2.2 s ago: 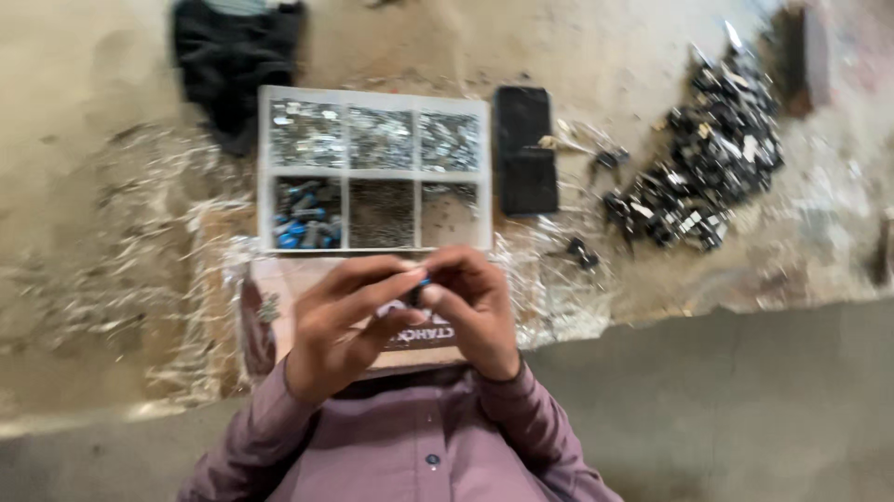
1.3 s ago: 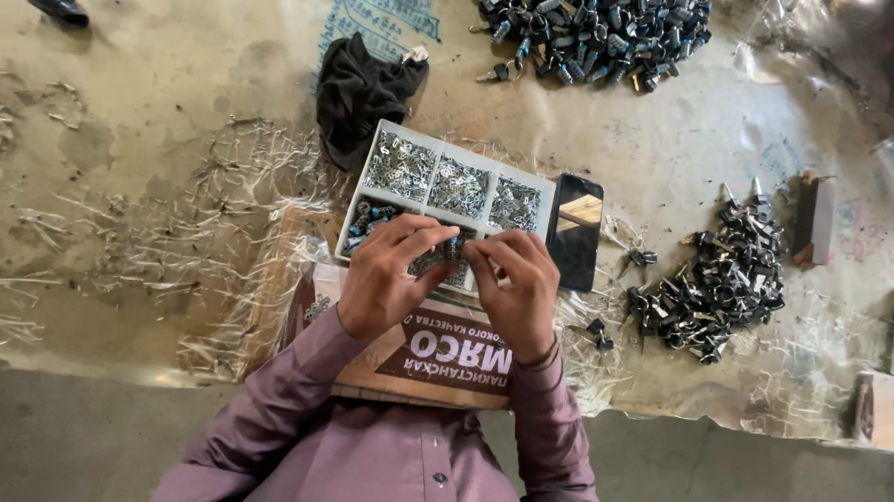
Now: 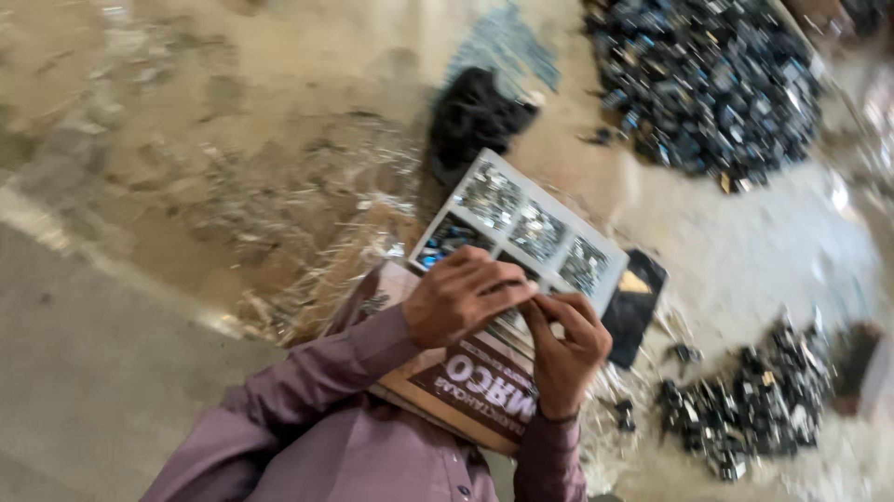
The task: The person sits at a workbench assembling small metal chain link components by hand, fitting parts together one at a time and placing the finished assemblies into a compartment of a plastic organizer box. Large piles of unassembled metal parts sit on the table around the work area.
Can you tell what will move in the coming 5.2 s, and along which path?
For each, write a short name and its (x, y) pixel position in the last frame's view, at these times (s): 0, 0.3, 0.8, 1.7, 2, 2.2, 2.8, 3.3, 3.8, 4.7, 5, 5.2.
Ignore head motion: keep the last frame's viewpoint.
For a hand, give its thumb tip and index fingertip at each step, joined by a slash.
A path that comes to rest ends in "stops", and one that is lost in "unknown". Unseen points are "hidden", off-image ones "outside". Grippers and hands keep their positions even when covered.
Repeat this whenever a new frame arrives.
left hand: (510, 302)/(531, 285) (508, 298)/(518, 266) (508, 297)/(517, 268) (505, 291)/(510, 263) (502, 295)/(509, 264) (503, 295)/(512, 266) (507, 298)/(505, 268) (505, 299)/(507, 267) (505, 294)/(516, 263) (509, 300)/(509, 266) stops
right hand: (526, 305)/(535, 296) (516, 300)/(521, 286) (521, 300)/(520, 292) (511, 288)/(526, 286) (523, 273)/(530, 278) (512, 282)/(520, 286) (520, 285)/(518, 297) (531, 286)/(547, 284) (524, 275)/(533, 280) (525, 287)/(523, 288) (521, 286)/(517, 284) (517, 286)/(520, 287)

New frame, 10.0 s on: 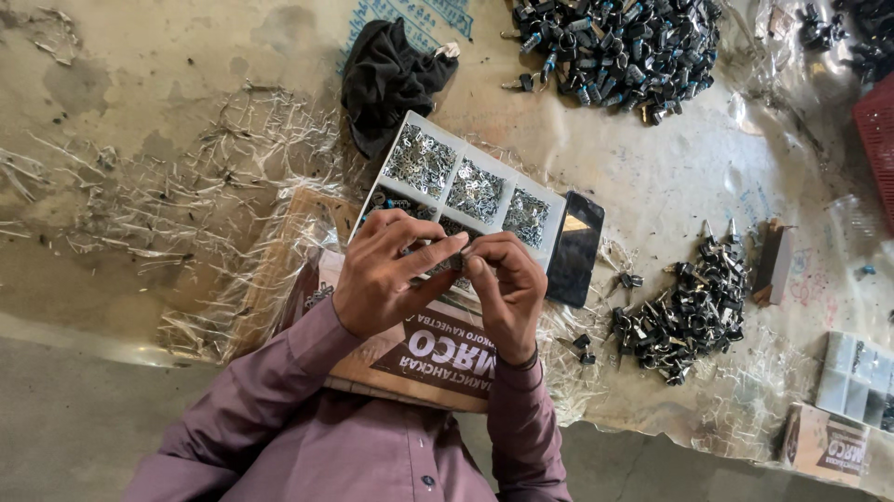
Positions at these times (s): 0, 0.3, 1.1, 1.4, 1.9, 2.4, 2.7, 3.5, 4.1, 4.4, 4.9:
small grey slotted metal cylinder with blue cap: (460, 257) (458, 256) (459, 260) (460, 258) (461, 260) (460, 258) (461, 251) (457, 252) (458, 257) (456, 282) (443, 376)
left hand: (450, 270)/(462, 237) (453, 271)/(463, 237) (458, 277)/(462, 240) (458, 277)/(460, 238) (458, 278)/(463, 241) (458, 278)/(461, 238) (455, 267)/(457, 232) (455, 270)/(457, 231) (454, 272)/(459, 236) (455, 303)/(463, 262) (449, 397)/(456, 350)
right hand: (473, 258)/(470, 260) (471, 255)/(471, 256) (474, 256)/(473, 256) (479, 258)/(476, 258) (473, 259)/(471, 259) (464, 264)/(470, 257) (461, 248)/(474, 240) (472, 260)/(472, 256) (488, 267)/(489, 256) (470, 317)/(475, 298) (492, 387)/(515, 376)

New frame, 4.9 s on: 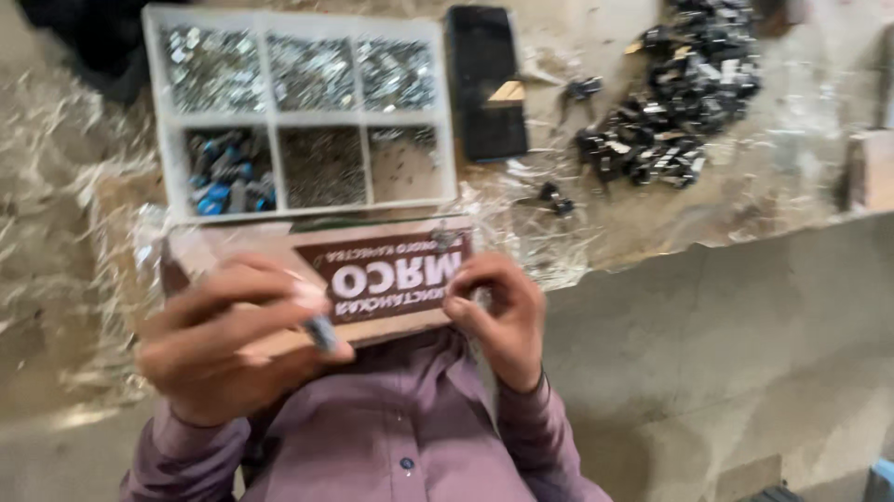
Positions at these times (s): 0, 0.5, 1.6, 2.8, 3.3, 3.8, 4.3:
small grey slotted metal cylinder with blue cap: (320, 329) (348, 348) (381, 349) (357, 324) stops
left hand: (350, 344)/(315, 295) (364, 367)/(340, 324) (385, 369)/(380, 323) (368, 342)/(349, 305) (365, 338)/(347, 302) stops
right hand: (442, 295)/(460, 272) (406, 333)/(441, 262) (411, 346)/(406, 337) (418, 390)/(440, 383) (433, 470)/(459, 477) (477, 501)/(493, 489) (465, 476)/(469, 457)

